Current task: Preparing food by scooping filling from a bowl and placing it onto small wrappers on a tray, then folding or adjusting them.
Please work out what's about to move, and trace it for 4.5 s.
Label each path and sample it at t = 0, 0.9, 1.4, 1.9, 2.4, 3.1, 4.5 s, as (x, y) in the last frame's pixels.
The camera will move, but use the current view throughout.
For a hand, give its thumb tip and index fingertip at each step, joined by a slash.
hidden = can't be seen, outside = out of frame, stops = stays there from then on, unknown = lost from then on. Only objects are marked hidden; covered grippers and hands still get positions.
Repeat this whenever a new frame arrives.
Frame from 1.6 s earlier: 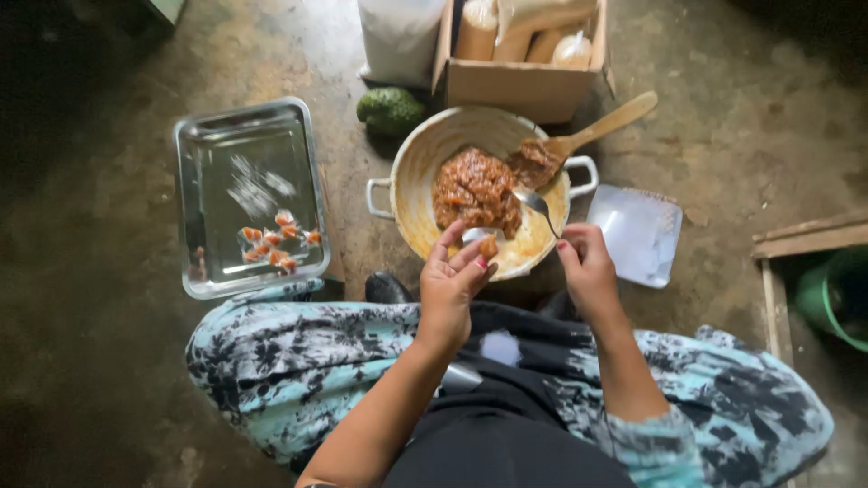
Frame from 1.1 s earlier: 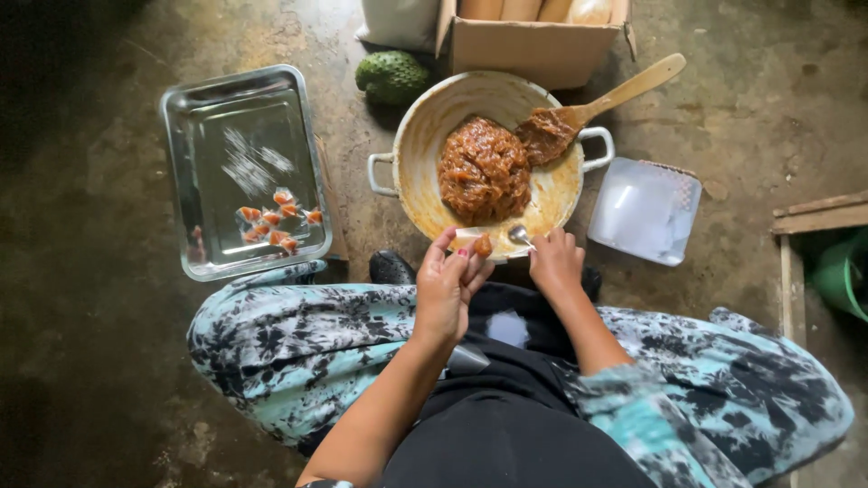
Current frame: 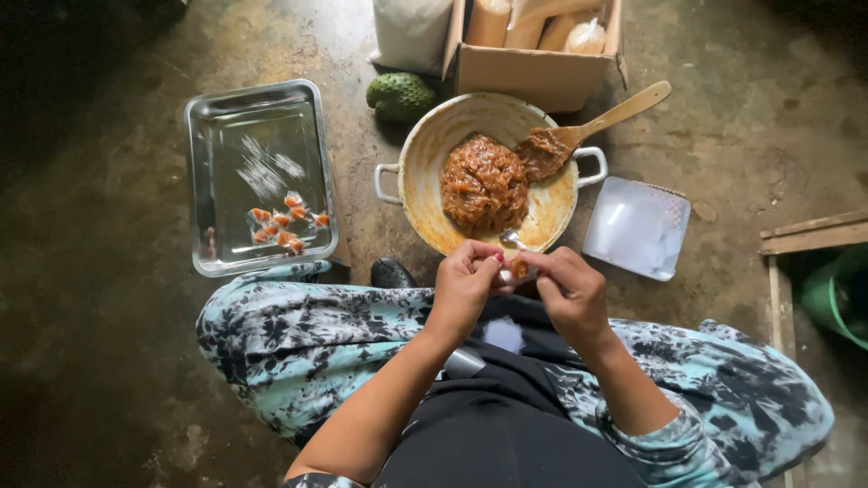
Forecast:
clear wrapper with orange filling: (517, 270) (561, 257) (553, 237) (553, 240) (557, 245) (565, 243) (545, 231)
left hand: (498, 257)/(500, 252) (556, 263)/(558, 235) (544, 243)/(546, 217) (539, 243)/(541, 223) (540, 247)/(550, 226) (559, 253)/(564, 227) (529, 219)/(536, 209)
right hand: (542, 273)/(519, 251) (578, 282)/(590, 276) (583, 254)/(585, 252) (586, 249)/(605, 227) (591, 241)/(534, 183) (582, 230)/(564, 173) (562, 252)/(561, 219)

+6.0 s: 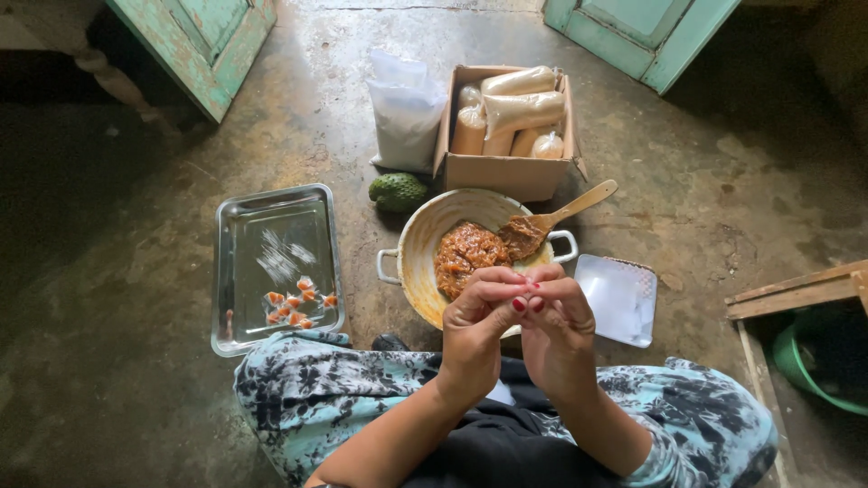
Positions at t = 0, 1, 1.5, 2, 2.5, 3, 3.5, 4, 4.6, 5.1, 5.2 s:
clear wrapper with orange filling: (526, 291) (525, 286) (523, 288) (452, 270) (322, 289) stops
left hand: (523, 306)/(522, 297) (518, 298)/(518, 290) (499, 289)/(501, 281) (440, 263)/(445, 257) (314, 280)/(304, 297) (302, 291)/(302, 280) (356, 281)/(358, 274) (365, 283)/(371, 276) (469, 399)/(463, 388) (476, 408)/(471, 391) (478, 407)/(477, 380)
right hand: (537, 306)/(535, 296) (535, 302)/(531, 297) (531, 304)/(527, 299) (511, 282)/(510, 267) (531, 342)/(531, 334) (527, 340)/(527, 332) (504, 321)/(499, 317) (497, 317)/(494, 319) stops

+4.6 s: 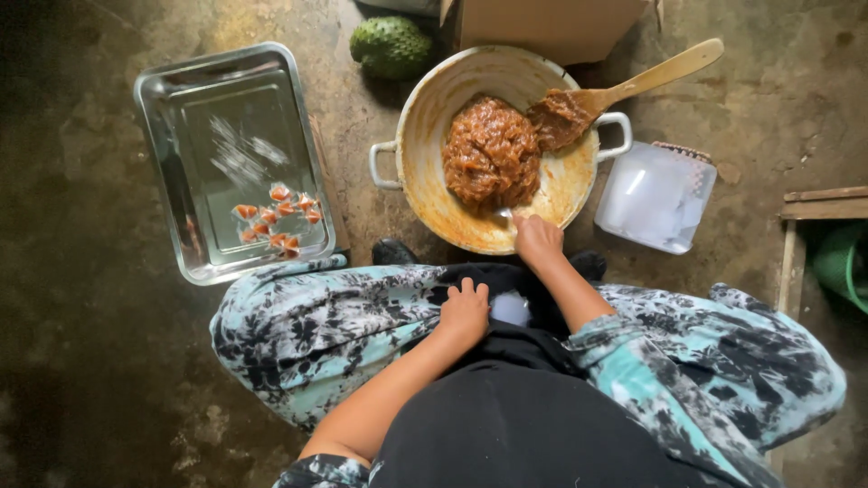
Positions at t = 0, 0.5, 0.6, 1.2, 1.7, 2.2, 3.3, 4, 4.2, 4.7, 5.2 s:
left hand: (485, 311)/(478, 299) (490, 312)/(484, 294) (492, 312)/(491, 284) (508, 309)/(508, 295) (499, 318)/(504, 301) (499, 307)/(499, 308) (496, 304)/(500, 302) (496, 309)/(500, 303) (497, 309)/(500, 302) (500, 305)/(503, 301) (506, 302)/(517, 294)

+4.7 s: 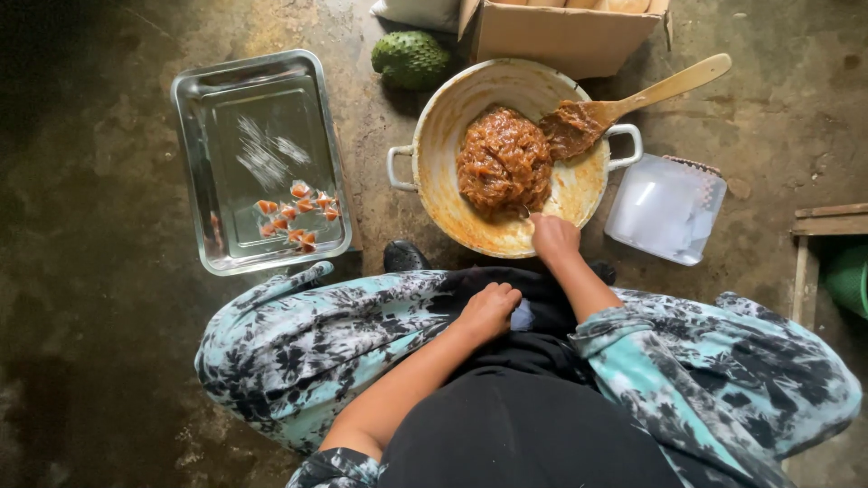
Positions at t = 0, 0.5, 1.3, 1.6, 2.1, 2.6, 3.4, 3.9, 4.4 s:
small metal spoon: (526, 213) (517, 221) (550, 187) (536, 216) (519, 211) (521, 217) (532, 237) (544, 251) (548, 248)
clear wrapper for orange filling: hidden hidden (478, 235) (408, 238) (421, 238) (437, 236) (498, 223) (514, 232) (514, 245)
left hand: (507, 309)/(511, 305) (514, 305)/(525, 297) (459, 247)/(472, 224) (398, 242)/(403, 221) (413, 242)/(416, 222) (424, 241)/(431, 223) (487, 247)/(473, 203) (506, 258)/(495, 205) (508, 267)/(499, 215)
right hand: (536, 226)/(529, 220) (533, 228)/(522, 225) (570, 217)/(557, 197) (547, 224)/(539, 220) (528, 228)/(528, 227) (535, 228)/(530, 218) (550, 269)/(539, 238) (559, 276)/(557, 251) (555, 275)/(554, 256)

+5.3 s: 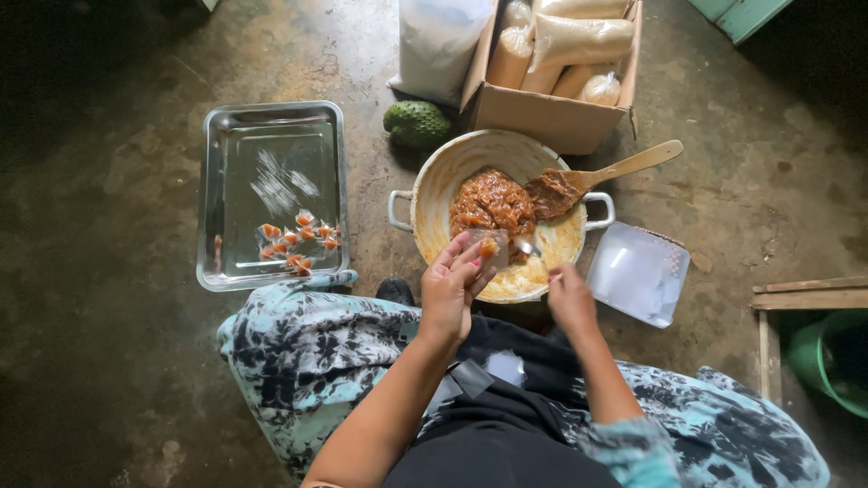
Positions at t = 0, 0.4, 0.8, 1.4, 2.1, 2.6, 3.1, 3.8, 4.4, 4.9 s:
clear wrapper for orange filling: (488, 248) (488, 247) (499, 265) (507, 275) (520, 266) (523, 268) (532, 274) (532, 279) (525, 288) (524, 279)
left hand: (477, 265)/(466, 236) (473, 256)/(469, 237) (483, 262)/(487, 250) (494, 263)/(498, 258) (514, 273)/(519, 247) (516, 264)/(516, 246) (523, 275)/(531, 251) (533, 289)/(533, 261) (517, 272)/(530, 258) (510, 260)/(517, 261)
right hand: (554, 279)/(551, 273) (526, 256)/(510, 252) (514, 277)/(514, 260) (534, 286)/(516, 265) (538, 274)/(537, 229) (538, 274)/(543, 271) (549, 265)/(525, 231) (546, 271)/(522, 222) (544, 277)/(540, 284) (538, 257)/(536, 268)

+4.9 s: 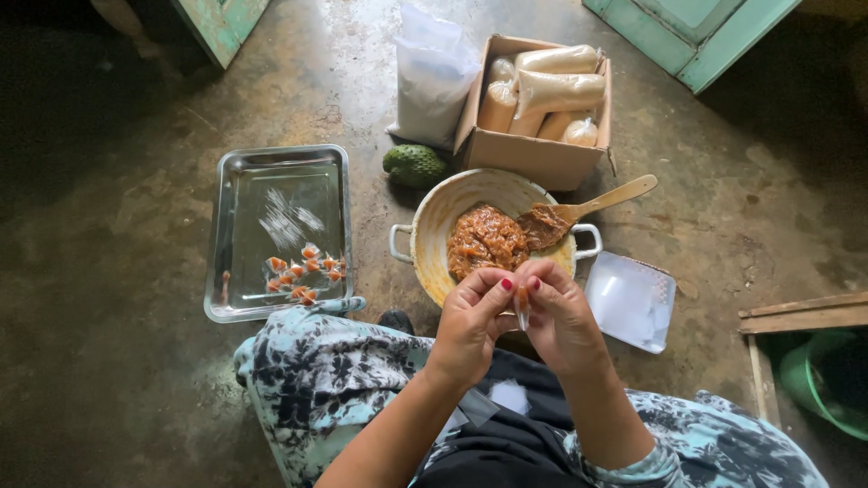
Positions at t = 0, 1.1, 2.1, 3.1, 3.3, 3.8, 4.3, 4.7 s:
clear wrapper for orange filling: (521, 297) (516, 281) (519, 285) (522, 286) (523, 287) (513, 275) stops
left hand: (507, 279)/(514, 281) (510, 279)/(508, 257) (505, 276)/(498, 254) (519, 290)/(518, 281) (518, 293)/(518, 281) (500, 275)/(508, 262) (494, 271)/(493, 253) (498, 274)/(488, 251)
right hand: (532, 277)/(530, 288) (527, 282)/(523, 266) (536, 275)/(520, 274) (532, 291)/(524, 289) (533, 291)/(523, 288) (523, 279)/(515, 260) (514, 270)/(514, 266) (522, 272)/(520, 271)

